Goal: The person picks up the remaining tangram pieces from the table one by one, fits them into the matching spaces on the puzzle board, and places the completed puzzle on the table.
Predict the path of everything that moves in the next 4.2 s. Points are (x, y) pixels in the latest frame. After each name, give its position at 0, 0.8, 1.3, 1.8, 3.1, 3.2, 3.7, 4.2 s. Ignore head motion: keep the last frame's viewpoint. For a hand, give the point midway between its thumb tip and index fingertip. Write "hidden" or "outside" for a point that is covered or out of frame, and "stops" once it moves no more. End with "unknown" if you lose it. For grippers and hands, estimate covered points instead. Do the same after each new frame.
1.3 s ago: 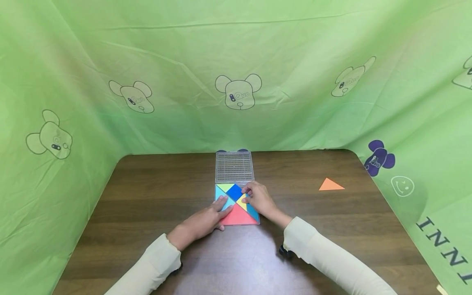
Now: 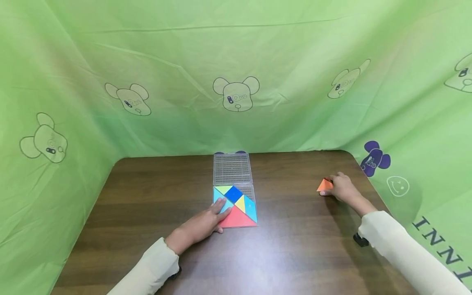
orange triangle tangram piece: (325, 186) (323, 191) (310, 185) (289, 174) (253, 182) (251, 183) (247, 189) (247, 190)
right hand: (331, 187) (331, 186) (317, 182) (298, 173) (259, 180) (258, 182) (253, 187) (253, 188)

